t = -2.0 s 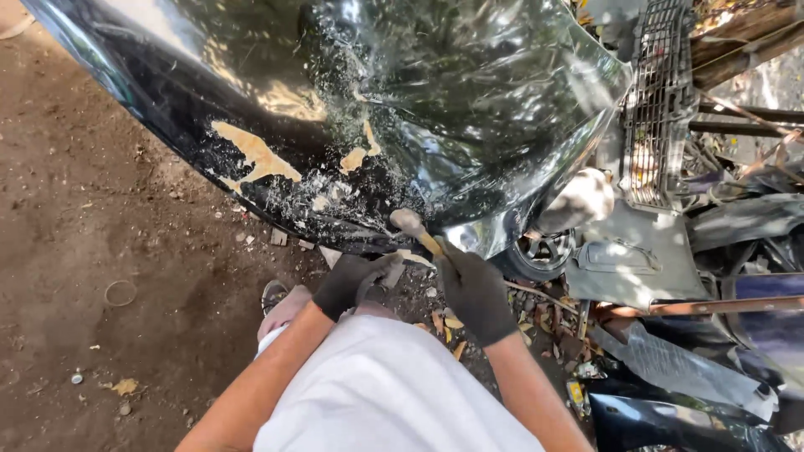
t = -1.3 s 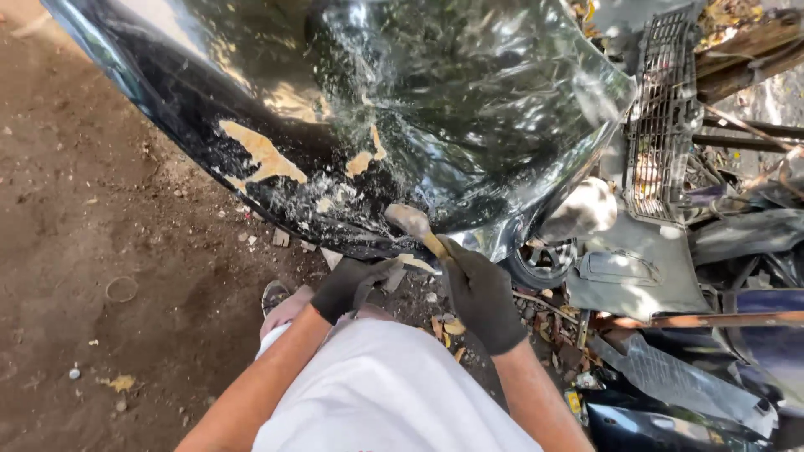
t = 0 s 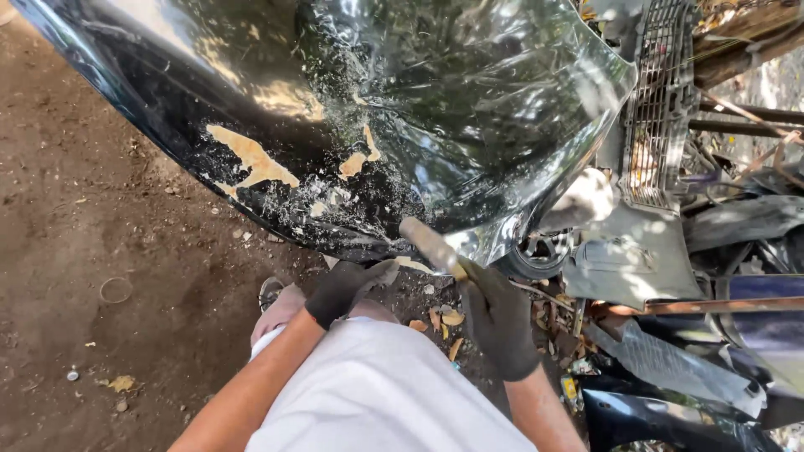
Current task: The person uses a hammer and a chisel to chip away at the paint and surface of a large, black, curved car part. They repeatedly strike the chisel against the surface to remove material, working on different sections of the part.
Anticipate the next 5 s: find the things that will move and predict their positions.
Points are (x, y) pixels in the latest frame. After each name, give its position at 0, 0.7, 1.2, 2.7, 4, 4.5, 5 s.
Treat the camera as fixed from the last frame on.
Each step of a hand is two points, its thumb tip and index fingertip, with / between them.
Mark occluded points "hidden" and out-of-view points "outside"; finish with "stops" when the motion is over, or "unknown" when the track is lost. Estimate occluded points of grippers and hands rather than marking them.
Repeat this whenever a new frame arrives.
hammer with wooden handle: (438, 252) (421, 254) (412, 245) (428, 231) (452, 241) (431, 241) (425, 240)
left hand: (380, 278)/(397, 264) (388, 262)/(395, 254) (387, 256)/(390, 264) (393, 259)/(394, 254) (386, 276)/(390, 264) (385, 261)/(377, 273) (391, 271)/(386, 256)
right hand: (470, 272)/(464, 251) (452, 284)/(447, 261) (442, 267)/(433, 252) (449, 269)/(447, 255) (475, 282)/(477, 251) (451, 270)/(455, 243) (441, 271)/(440, 247)

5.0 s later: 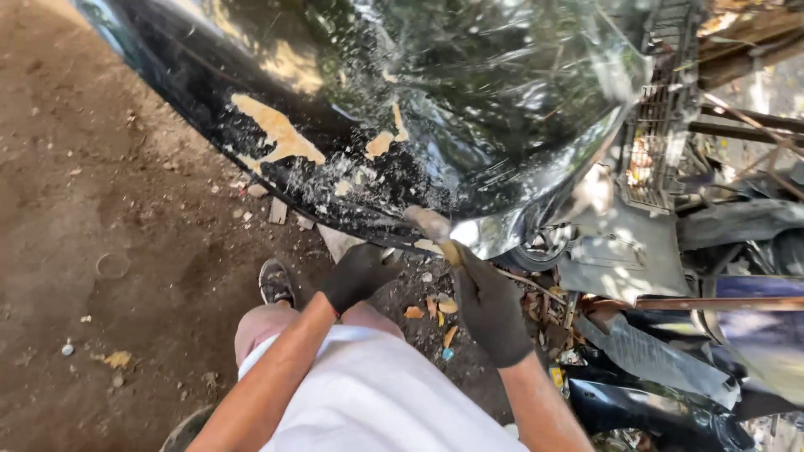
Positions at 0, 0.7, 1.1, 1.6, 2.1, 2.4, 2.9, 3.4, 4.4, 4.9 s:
hammer with wooden handle: (438, 235) (436, 226) (425, 243) (442, 254) (427, 241) (436, 254) (458, 234) (429, 246) (431, 241) (389, 219)
long metal chisel bar: hidden (381, 257) (375, 252) (367, 252) (365, 258) (362, 249) (369, 248) hidden hidden hidden
left hand: (399, 264)/(394, 249) (394, 267)/(388, 255) (385, 272)/(375, 267) (381, 266)/(369, 262) (376, 267)/(370, 250) (374, 267)/(363, 259) (378, 264)/(377, 249) (395, 264)/(397, 246) (383, 257)/(382, 273) (372, 258)/(365, 261)
right hand: (455, 266)/(454, 242) (460, 254)/(460, 225) (453, 277)/(449, 250) (468, 281)/(462, 260) (455, 268)/(452, 259) (474, 285)/(462, 275) (474, 277)/(462, 283) (457, 277)/(454, 282) (463, 271)/(459, 254) (434, 249)/(413, 224)

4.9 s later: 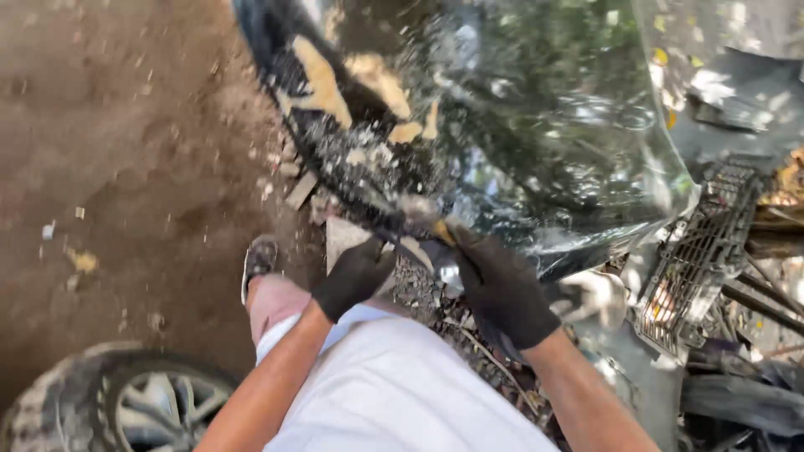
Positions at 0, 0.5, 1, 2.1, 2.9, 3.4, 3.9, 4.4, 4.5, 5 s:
hammer with wooden handle: (430, 218) (439, 222) (444, 218) (433, 231) (444, 210) (443, 235) (432, 223) (436, 243) (428, 241) (465, 202)
left hand: (392, 258)/(383, 260) (401, 259)/(391, 264) (393, 267)/(391, 272) (393, 263)/(393, 269) (396, 266)/(398, 270) (395, 267)/(394, 274) (388, 256)/(382, 256) (394, 266)/(385, 270) (393, 265)/(388, 276) (385, 259)/(379, 257)
right hand: (457, 265)/(450, 231) (472, 253)/(467, 216) (477, 259)/(466, 225) (477, 263)/(458, 232) (479, 256)/(473, 236) (480, 266)/(468, 232) (472, 271)/(460, 242) (481, 268)/(476, 240) (471, 269)/(461, 252) (490, 244)/(487, 208)

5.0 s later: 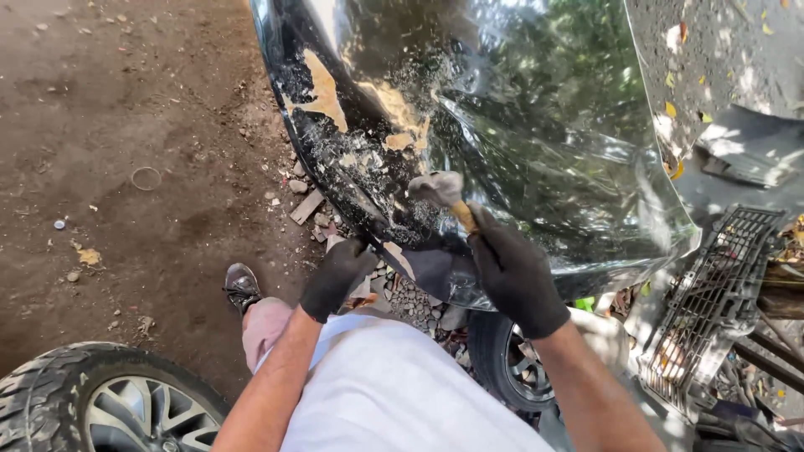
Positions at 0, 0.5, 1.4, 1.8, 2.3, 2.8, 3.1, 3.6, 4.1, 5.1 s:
hammer with wooden handle: (451, 200) (433, 214) (426, 208) (408, 218) (410, 198) (387, 225) (424, 216) (487, 314) (414, 345) (471, 315)
long metal chisel bar: hidden hidden hidden hidden hidden hidden hidden (373, 307) (437, 305) (418, 330)
left hand: (377, 262)/(372, 260) (385, 254)/(392, 260) (379, 257)/(383, 259) (379, 254)/(386, 250) (372, 256)/(383, 235) (379, 250)/(382, 239) (378, 256)/(384, 241) (407, 269)/(412, 273) (453, 271)/(462, 284) (393, 236)/(450, 260)
right hand: (472, 242)/(471, 207) (463, 246)/(457, 214) (461, 245)/(462, 207) (441, 259)/(431, 224) (438, 249)/(430, 213) (424, 259)/(416, 223) (447, 257)/(451, 226) (476, 337)/(485, 336) (400, 358)/(403, 357) (480, 358)/(482, 338)

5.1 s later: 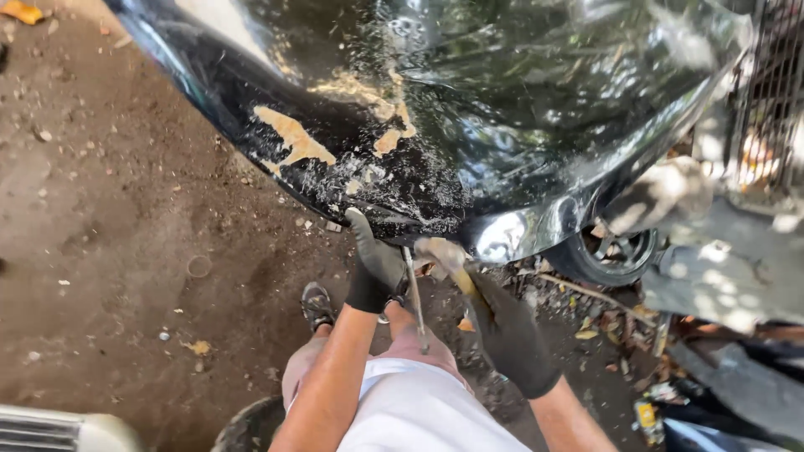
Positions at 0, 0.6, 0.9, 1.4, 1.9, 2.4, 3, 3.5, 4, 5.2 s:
hammer with wooden handle: (451, 264) (402, 214) (392, 224) (423, 203) (450, 220) (469, 239) (444, 225) (443, 234) (439, 205) (427, 227)
long metal chisel bar: (415, 295) (396, 287) (392, 290) (386, 277) (404, 284) (393, 262) (406, 246) (397, 252) (401, 236) (395, 244)
left hand: (349, 221)/(417, 213) (335, 211)/(399, 201) (331, 215)/(388, 217) (342, 210)/(407, 197) (409, 239)/(417, 242) (422, 259)/(415, 257) (418, 262)/(415, 260) (418, 259)/(413, 253) (416, 256)/(414, 247) (408, 260)/(411, 255)
right hand: (473, 302)/(471, 280) (429, 243)/(425, 215) (426, 248)/(424, 219) (444, 252)/(442, 235) (469, 253)/(475, 223) (484, 279)/(489, 250) (458, 260)/(458, 237) (468, 262)/(466, 238) (455, 247)/(455, 223) (450, 248)/(453, 218)

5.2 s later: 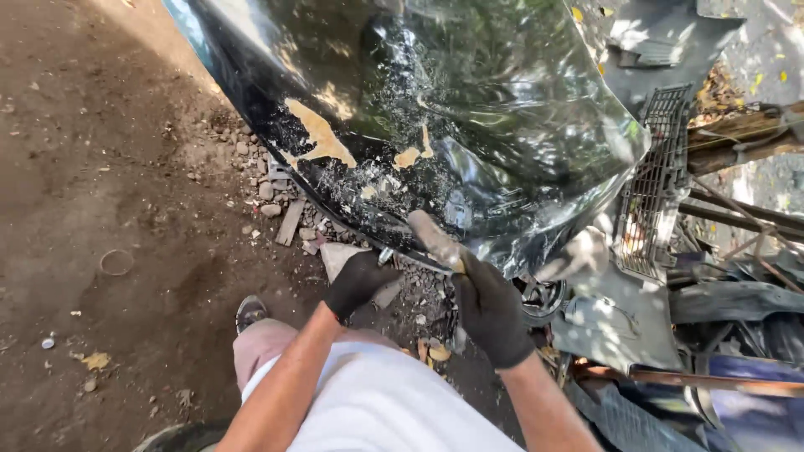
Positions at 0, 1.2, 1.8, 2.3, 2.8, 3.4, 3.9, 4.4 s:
hammer with wooden handle: (438, 244) (469, 233) (457, 212) (456, 222) (475, 224) (480, 228) (484, 231) (465, 239)
long metal chisel bar: (381, 261) (387, 288) (384, 283) (383, 285) (378, 287) (379, 296) stops
left hand: (392, 277)/(395, 273) (416, 250)/(410, 262) (425, 271)/(432, 267) (417, 263)/(418, 262) (408, 270)/(411, 274) (417, 293)/(392, 304) (408, 292)/(406, 300) (415, 293)/(400, 296)
right hand: (460, 264)/(463, 238) (487, 271)/(486, 250) (481, 248)/(480, 222) (470, 258)/(467, 248) (491, 259)/(490, 247) (495, 262)/(498, 247) (498, 274)/(497, 260) (478, 274)/(479, 261)

